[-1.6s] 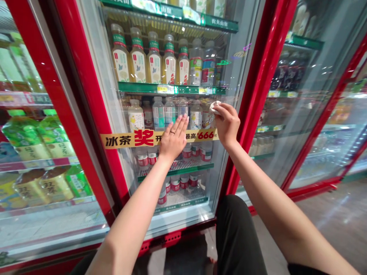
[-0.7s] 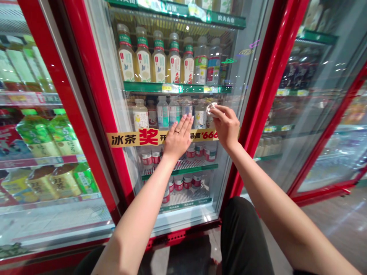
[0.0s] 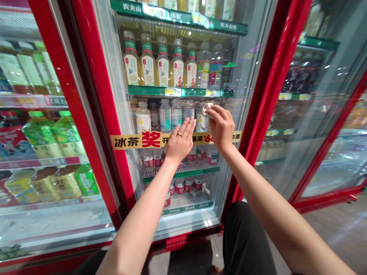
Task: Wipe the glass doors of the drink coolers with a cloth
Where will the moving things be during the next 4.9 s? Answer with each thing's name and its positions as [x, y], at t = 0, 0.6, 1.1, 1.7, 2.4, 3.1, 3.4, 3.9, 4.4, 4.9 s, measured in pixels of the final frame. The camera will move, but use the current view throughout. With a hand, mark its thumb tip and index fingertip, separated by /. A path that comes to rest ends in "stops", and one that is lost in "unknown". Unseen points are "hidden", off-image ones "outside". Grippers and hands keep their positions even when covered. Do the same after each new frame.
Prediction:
white cloth: [208, 109] [204, 110] [201, 110] [193, 116] [199, 115] [194, 120] [190, 119] [184, 116] [179, 114] [172, 116]
left hand: [190, 138]/[195, 121] [189, 139]/[195, 121] [175, 139]/[181, 123] [170, 140]/[176, 124] [167, 145]/[168, 129] [169, 148]/[167, 130] [167, 151]/[166, 134] [166, 153]/[166, 136] [164, 154]/[165, 135] [154, 150]/[148, 131]
right hand: [213, 117]/[203, 111] [210, 118]/[200, 113] [206, 116]/[195, 112] [198, 122]/[186, 117] [189, 128]/[184, 112] [188, 136]/[181, 119] [182, 135]/[178, 117] [176, 133]/[170, 115] [175, 132]/[165, 112] [171, 134]/[159, 114]

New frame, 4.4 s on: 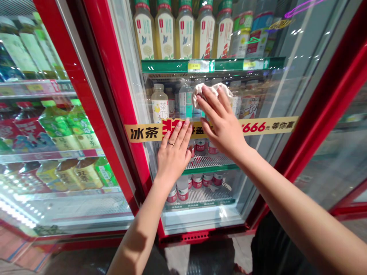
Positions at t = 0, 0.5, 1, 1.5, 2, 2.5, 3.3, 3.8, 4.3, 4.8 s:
white cloth: [212, 94] [204, 96] [189, 100] [180, 103] [178, 98] [174, 100] [170, 106] [164, 101] [149, 102] [146, 97]
left hand: [187, 148]/[192, 124] [175, 143]/[170, 119] [171, 146]/[168, 122] [165, 145]/[157, 123] [163, 147]/[157, 123] [161, 146]/[155, 123] [150, 143]/[140, 121] [147, 143]/[136, 121] [140, 143]/[128, 121] [135, 144]/[122, 122]
right hand: [203, 120]/[193, 92] [198, 123]/[186, 93] [187, 125]/[170, 101] [178, 127]/[160, 104] [175, 122]/[157, 100] [171, 125]/[153, 102] [168, 130]/[152, 107] [164, 123]/[142, 100] [152, 124]/[129, 106] [147, 121]/[121, 102]

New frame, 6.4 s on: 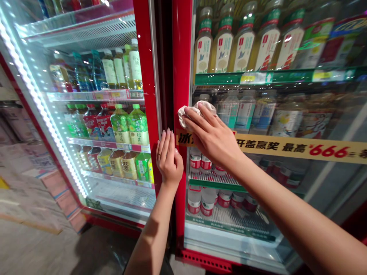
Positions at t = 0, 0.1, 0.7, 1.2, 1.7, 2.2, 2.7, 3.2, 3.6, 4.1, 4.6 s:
white cloth: [196, 112] [192, 111] [188, 119] [184, 118] [190, 125] [193, 131] [217, 135] [198, 129] [201, 126] [211, 129] [218, 132]
left hand: [173, 151]/[173, 132] [179, 154]/[176, 138] [180, 162]/[184, 149] [178, 163]/[185, 150] [180, 161]/[184, 147] [182, 158]/[186, 142] [214, 148]/[220, 126] [193, 140]/[199, 124] [194, 139]/[205, 122] [201, 143]/[218, 124] [205, 144]/[227, 128]
right hand: [193, 132]/[177, 118] [190, 131]/[175, 117] [187, 138]/[174, 127] [182, 138]/[169, 128] [192, 142]/[176, 131] [203, 142]/[187, 136] [217, 135]/[215, 125] [249, 167]/[250, 141] [243, 156]/[251, 134] [241, 156]/[249, 135] [240, 156]/[250, 135]

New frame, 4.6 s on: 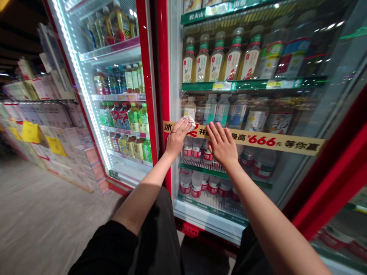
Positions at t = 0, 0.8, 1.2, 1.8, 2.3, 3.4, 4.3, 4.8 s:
white cloth: [189, 124] [203, 122] [206, 120] [209, 125] [215, 126] [219, 122] [232, 129] [242, 125]
left hand: [183, 132]/[193, 121] [195, 131]/[210, 121] [199, 132]/[213, 119] [204, 135]/[219, 124] [210, 136]/[226, 124] [214, 133]/[231, 120] [227, 139]/[244, 131] [234, 134]/[255, 126]
right hand: [208, 142]/[208, 126] [232, 142]/[220, 132] [232, 145]/[225, 132] [235, 145]/[229, 131] [235, 147]/[234, 133] [254, 147]/[252, 133] [253, 150]/[253, 134] [268, 150]/[273, 133]

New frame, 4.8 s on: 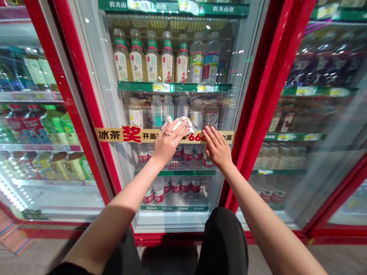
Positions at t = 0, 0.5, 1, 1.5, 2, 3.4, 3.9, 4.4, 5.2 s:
white cloth: [181, 126] [184, 127] [186, 126] [189, 122] [195, 123] [217, 123] [225, 123] [226, 125] [225, 130]
left hand: [176, 135]/[191, 126] [179, 137]/[195, 128] [182, 136]/[197, 126] [186, 134]/[200, 124] [192, 134]/[207, 126] [216, 134]/[229, 127] [223, 133]/[238, 127] [225, 137]/[242, 130] [227, 141]/[237, 134]

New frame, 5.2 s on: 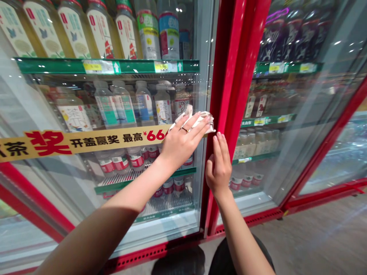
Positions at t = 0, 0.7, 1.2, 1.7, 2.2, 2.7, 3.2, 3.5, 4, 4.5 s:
white cloth: [195, 121] [185, 128] [172, 125] [168, 125] [161, 123] [144, 123] [138, 123] [143, 126] [132, 128] [121, 131]
left hand: [198, 135]/[209, 124] [185, 141]/[199, 130] [172, 138]/[187, 126] [167, 140]/[181, 124] [160, 138]/[174, 123] [147, 137]/[160, 121] [141, 138]/[152, 122] [145, 141]/[156, 127] [133, 142]/[144, 128] [118, 144]/[132, 130]
right hand: [215, 158]/[217, 137] [207, 161]/[209, 140] [193, 162]/[192, 140] [188, 159]/[185, 139] [184, 159]/[178, 139] [173, 159]/[166, 139] [166, 161]/[159, 142] [160, 162]/[152, 144] [156, 161]/[146, 144] [155, 162]/[150, 145]

